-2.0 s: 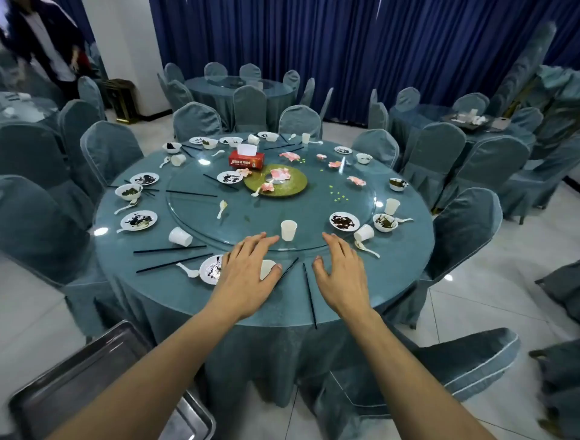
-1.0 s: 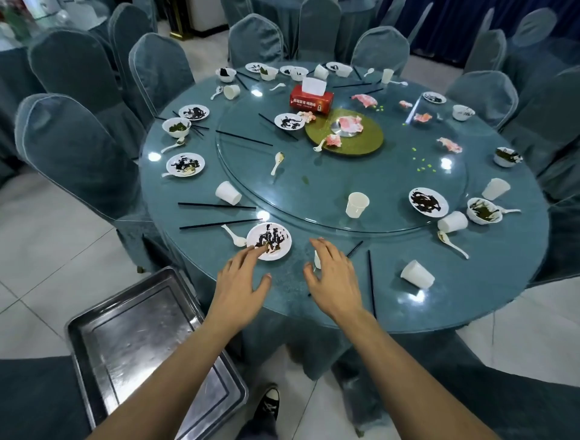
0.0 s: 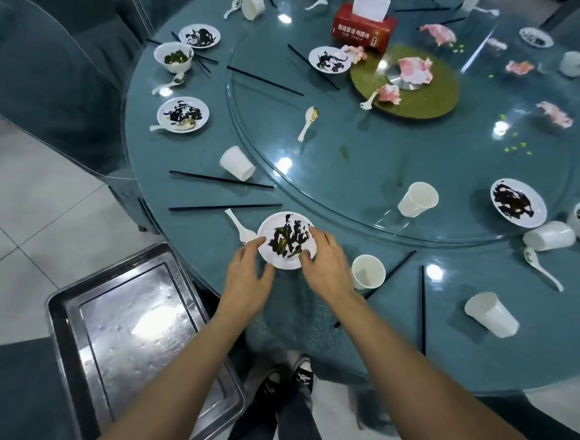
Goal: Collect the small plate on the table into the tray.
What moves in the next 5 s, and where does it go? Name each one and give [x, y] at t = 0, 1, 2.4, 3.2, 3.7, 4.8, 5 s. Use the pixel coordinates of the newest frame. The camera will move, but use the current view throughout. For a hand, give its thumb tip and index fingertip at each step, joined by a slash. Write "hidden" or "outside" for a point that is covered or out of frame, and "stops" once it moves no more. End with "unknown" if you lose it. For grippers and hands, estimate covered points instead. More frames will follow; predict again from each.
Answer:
small white plate with green and dark scraps: [286, 240] [292, 233] outside outside outside outside outside
left hand: [270, 264]/[266, 238] [283, 257]/[276, 233] outside outside outside outside outside
right hand: [305, 252]/[310, 230] [320, 243]/[318, 217] outside outside outside outside outside

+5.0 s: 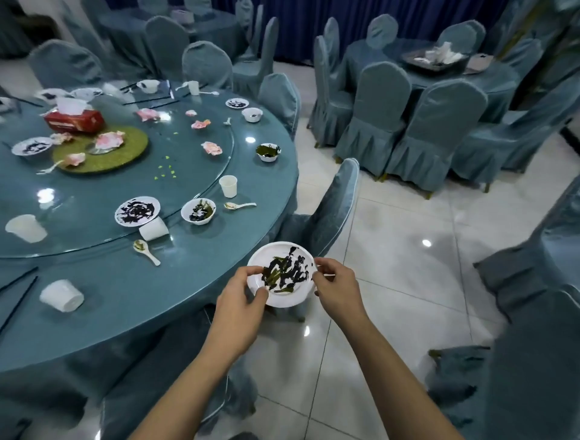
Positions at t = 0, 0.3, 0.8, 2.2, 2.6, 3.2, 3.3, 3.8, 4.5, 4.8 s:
small white plate with green and dark scraps: [282, 274] [278, 256] [254, 218] [176, 193] [149, 195] [132, 202] [132, 203] [130, 205] [151, 185] [177, 173]
left hand: [262, 290]/[265, 270] [261, 268]/[261, 253] [241, 230]/[239, 217] [170, 205]/[163, 197] [140, 206]/[135, 198] [126, 210]/[118, 205] [126, 210]/[118, 207] [123, 212]/[115, 208] [146, 188]/[140, 183] [169, 179]/[165, 171]
right hand: [315, 273]/[311, 259] [306, 249]/[301, 239] [278, 212]/[273, 206] [192, 182]/[185, 182] [166, 185]/[159, 186] [150, 194]/[146, 196] [148, 196]/[144, 197] [146, 197]/[143, 197] [171, 181]/[167, 179] [194, 171]/[193, 169]

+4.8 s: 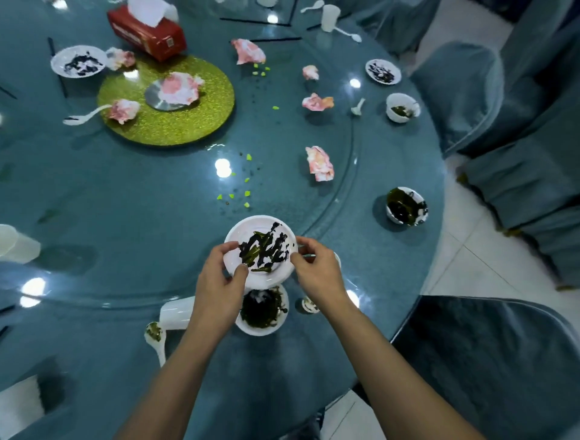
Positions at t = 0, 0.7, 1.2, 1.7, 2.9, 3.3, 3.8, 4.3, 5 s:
small white plate with green and dark scraps: [261, 252] [428, 320] outside outside outside outside outside outside [554, 63]
left hand: [242, 267]/[242, 245] [423, 337]/[425, 310] outside outside outside outside outside outside [557, 71]/[558, 56]
right hand: [291, 255]/[290, 243] [465, 332]/[457, 313] outside outside outside outside outside outside [567, 56]/[546, 60]

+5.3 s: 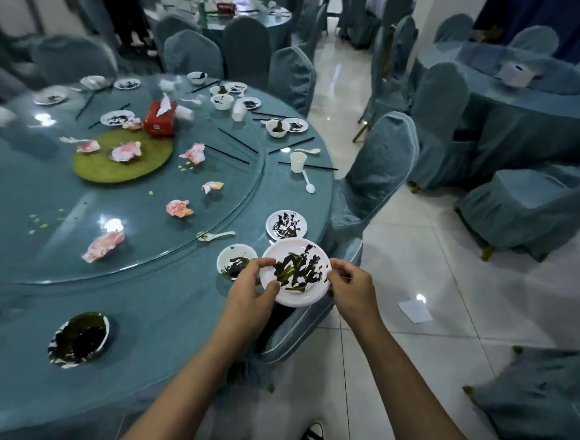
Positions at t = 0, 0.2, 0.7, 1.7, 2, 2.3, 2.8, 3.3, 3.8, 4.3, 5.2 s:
small white plate with green and dark scraps: [295, 272] [297, 264] [297, 239] [292, 215] [288, 217] [284, 217] [284, 216] [296, 208] [322, 193] [370, 174] [400, 136]
left hand: [274, 282]/[277, 263] [278, 277]/[280, 259] [283, 249]/[282, 233] [287, 225]/[282, 218] [283, 226]/[278, 221] [283, 223]/[277, 222] [283, 222]/[275, 217] [289, 213]/[277, 205] [315, 193]/[304, 185] [366, 173]/[356, 166] [396, 132]/[388, 126]
right hand: [328, 270]/[324, 260] [327, 258]/[322, 249] [321, 232]/[316, 225] [308, 206]/[303, 205] [302, 211]/[297, 210] [297, 213]/[293, 212] [297, 212]/[292, 209] [313, 203]/[308, 199] [340, 192]/[336, 187] [386, 172]/[381, 169] [412, 134]/[407, 131]

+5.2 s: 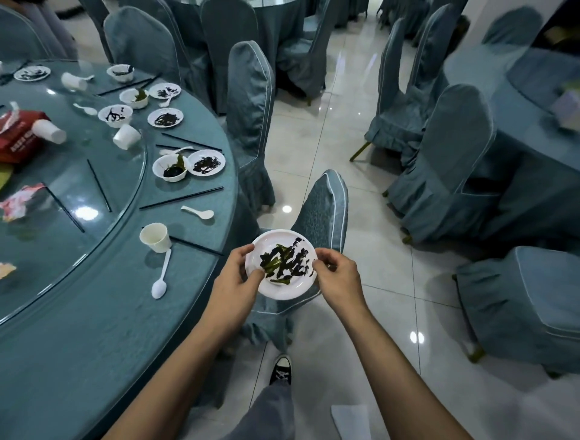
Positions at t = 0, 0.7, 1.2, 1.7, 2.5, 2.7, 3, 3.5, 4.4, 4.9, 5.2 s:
small white plate with green and dark scraps: [282, 264] [299, 181] [331, 158] [341, 142] [301, 110] [290, 108] [272, 105] [259, 98] [221, 132] [209, 145] [205, 149]
left hand: [263, 264]/[259, 245] [286, 185]/[281, 171] [322, 163]/[315, 152] [333, 148]/[326, 138] [300, 111]/[289, 107] [291, 108]/[279, 107] [276, 100]/[261, 105] [269, 90]/[253, 97] [226, 133]/[217, 139] [217, 147]/[210, 153] [213, 148]/[208, 157]
right hand: [315, 257]/[310, 248] [324, 175]/[319, 170] [350, 151]/[347, 145] [353, 133]/[349, 130] [310, 102]/[305, 102] [296, 101]/[292, 98] [274, 96]/[267, 103] [254, 93]/[249, 95] [215, 121]/[211, 127] [204, 135]/[200, 140] [201, 140]/[198, 146]

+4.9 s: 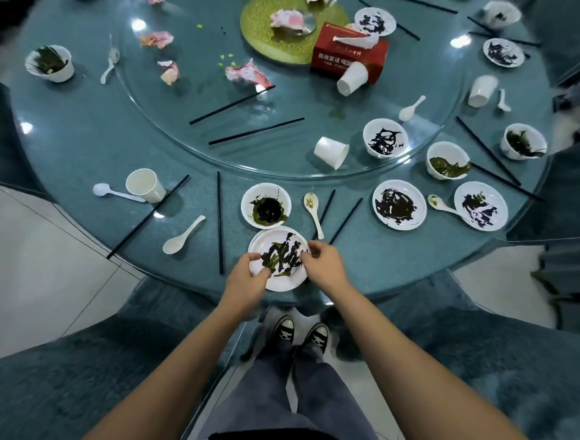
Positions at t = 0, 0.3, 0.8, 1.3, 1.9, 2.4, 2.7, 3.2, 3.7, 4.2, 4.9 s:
small white plate with green and dark scraps: [279, 259] [278, 254] [278, 255] [279, 257] [301, 252] [352, 235] [380, 223] [405, 204] [406, 200] [411, 204] [475, 208]
left hand: [266, 272]/[263, 260] [265, 265]/[260, 256] [268, 266]/[263, 255] [272, 264]/[267, 256] [290, 255]/[287, 244] [336, 234]/[336, 223] [367, 222]/[368, 210] [396, 199]/[394, 191] [395, 196]/[392, 188] [400, 198]/[399, 190] [469, 201]/[467, 193]
right hand: [304, 254]/[301, 247] [300, 249]/[298, 244] [301, 247]/[299, 240] [298, 247]/[298, 248] [327, 244]/[329, 240] [377, 236]/[378, 232] [406, 227]/[406, 222] [426, 213]/[422, 209] [424, 210]/[421, 205] [430, 214]/[430, 207] [500, 217]/[500, 214]

